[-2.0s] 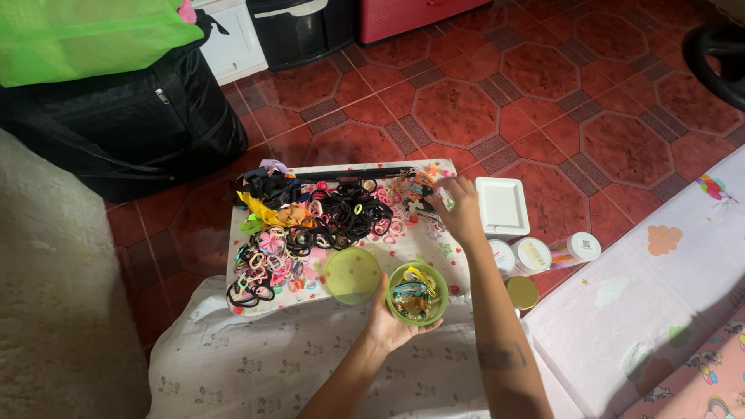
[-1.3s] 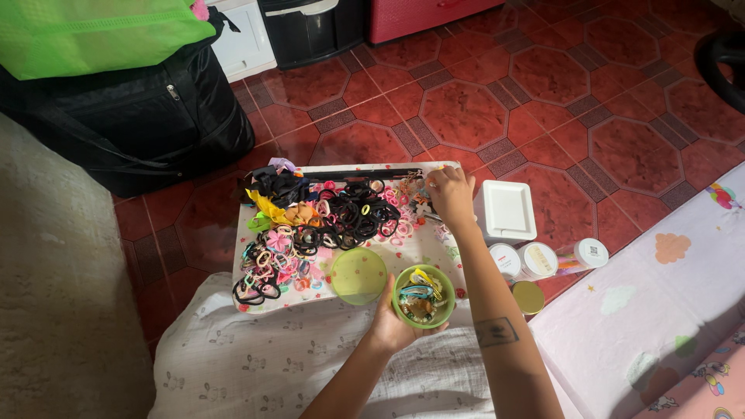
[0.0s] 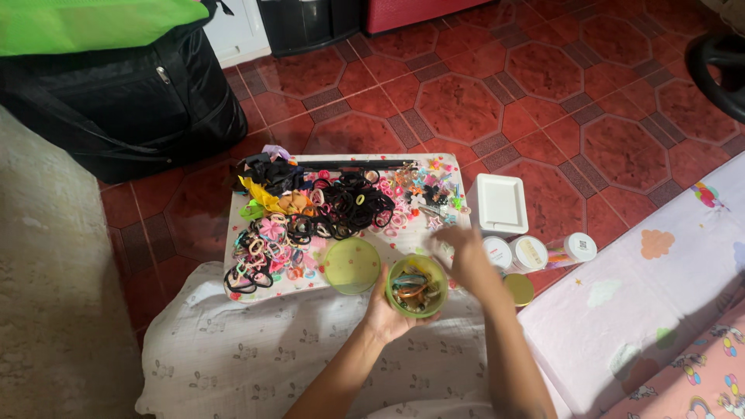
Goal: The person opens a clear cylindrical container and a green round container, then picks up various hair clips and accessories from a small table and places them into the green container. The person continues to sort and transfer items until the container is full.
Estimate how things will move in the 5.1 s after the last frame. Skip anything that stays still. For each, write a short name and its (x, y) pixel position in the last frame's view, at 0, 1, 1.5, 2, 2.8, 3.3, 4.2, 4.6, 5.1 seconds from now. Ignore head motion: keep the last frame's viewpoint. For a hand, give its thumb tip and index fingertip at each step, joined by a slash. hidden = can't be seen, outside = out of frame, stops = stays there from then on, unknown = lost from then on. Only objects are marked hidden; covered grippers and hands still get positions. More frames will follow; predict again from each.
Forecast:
cream hair clip: hidden hidden hidden hidden hidden hidden (451, 194) (451, 193) (441, 230)
right hand: (431, 251)/(431, 238) (421, 186)/(410, 178) (427, 184)/(416, 180) (435, 225)/(431, 219) (462, 224)/(465, 208) (450, 216)/(453, 199) (446, 202)/(451, 200) (457, 197)/(461, 197) (456, 236)/(458, 233)

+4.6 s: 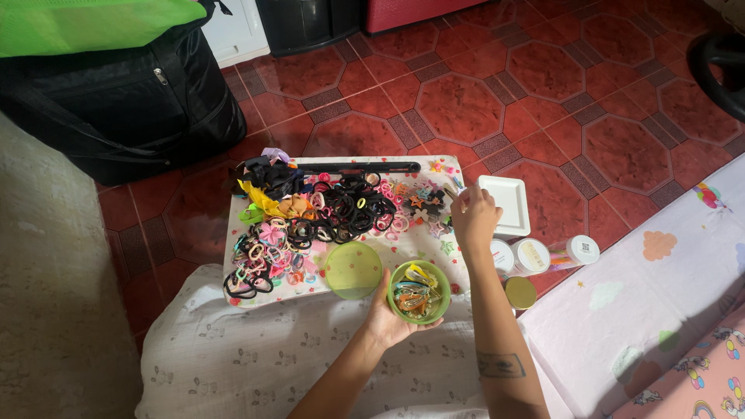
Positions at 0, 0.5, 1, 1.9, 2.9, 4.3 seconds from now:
cream hair clip: (453, 196) (442, 234) (413, 298) (413, 300) (413, 300) hidden
wide black hair clip: (432, 208) (432, 208) (432, 208) (424, 207) (414, 278) (405, 288)
right hand: (458, 199)/(463, 200) (458, 240)/(460, 238) (440, 261)/(444, 259) (445, 205)/(445, 206) (445, 274)/(444, 276) (411, 312)/(413, 290)

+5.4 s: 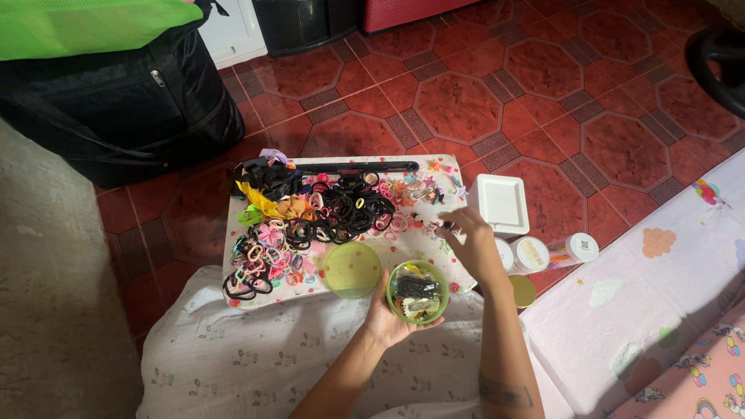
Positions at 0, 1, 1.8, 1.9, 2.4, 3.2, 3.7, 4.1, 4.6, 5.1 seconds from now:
pink snap hair clip: hidden (413, 190) (415, 282) (415, 287) stops
right hand: (440, 233)/(442, 220) (420, 201)/(410, 193) (423, 286)/(421, 272) (434, 260)/(435, 249) (437, 235)/(442, 230) (436, 267)/(436, 256) (456, 224)/(462, 217) (450, 224)/(457, 218) (432, 266)/(433, 255) (439, 203)/(440, 196)

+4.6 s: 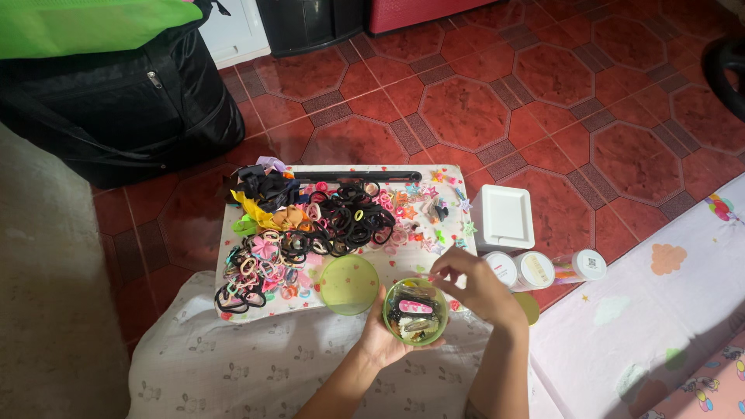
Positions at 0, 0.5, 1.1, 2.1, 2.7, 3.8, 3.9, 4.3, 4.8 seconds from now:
pale snap hair clip: (432, 213) (432, 214) (432, 215) (435, 216) (413, 281) (415, 291) stops
right hand: (432, 284)/(434, 272) (441, 216)/(442, 209) (430, 214)/(436, 203) (432, 214)/(437, 214) (416, 284)/(422, 282) (407, 200)/(402, 197) (408, 203)/(404, 201) (421, 216)/(412, 207) (422, 217)/(412, 214)

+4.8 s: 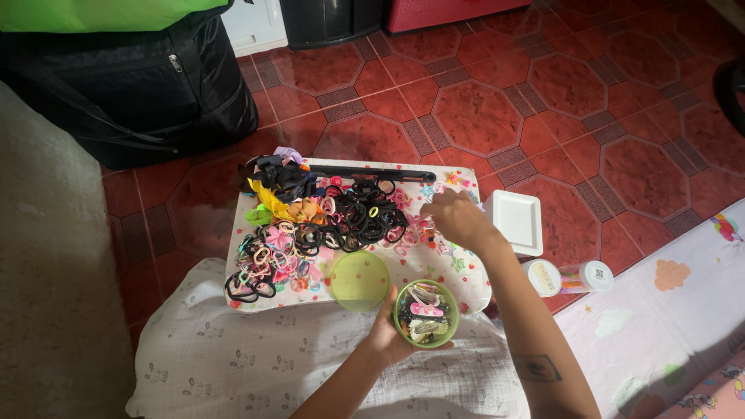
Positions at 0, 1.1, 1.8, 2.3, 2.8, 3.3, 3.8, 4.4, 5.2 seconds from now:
light pink hair clip: (424, 214) (421, 310) (425, 306) (425, 306) (425, 307) (423, 306) (422, 305) (422, 305) hidden
right hand: (435, 219)/(425, 215) (434, 328)/(433, 315) (455, 239)/(450, 232) (441, 234)/(439, 228) (434, 241)/(439, 217) (444, 236)/(446, 213) (438, 237)/(442, 222) (448, 266)/(449, 260) (446, 238)/(446, 234)

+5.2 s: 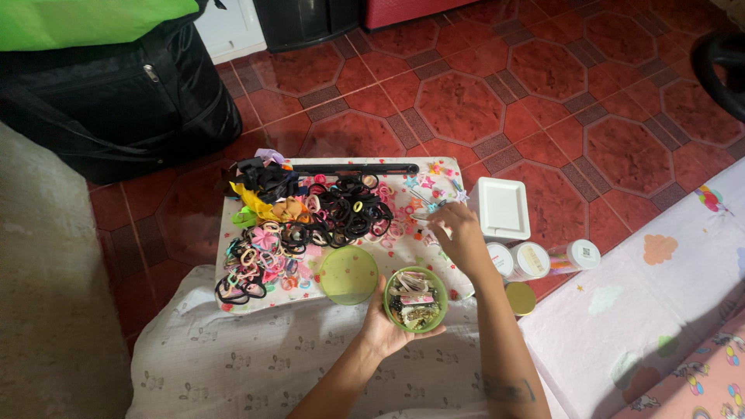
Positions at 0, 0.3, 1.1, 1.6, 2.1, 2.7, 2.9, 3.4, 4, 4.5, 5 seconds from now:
slim pink hair clip: (420, 216) (418, 213) (410, 297) stops
small black hair clip: (442, 206) (442, 206) (442, 206) (442, 206) (442, 203) (445, 283) (425, 316) (418, 319) stops
right hand: (430, 225)/(431, 222) (418, 220)/(418, 212) (426, 316)/(422, 303) (455, 250)/(455, 248) (439, 208)/(437, 198) (444, 294)/(444, 283) (428, 322)/(428, 315) (455, 245)/(457, 233) (449, 249)/(450, 240) (455, 301)/(457, 287) (437, 242)/(437, 228)

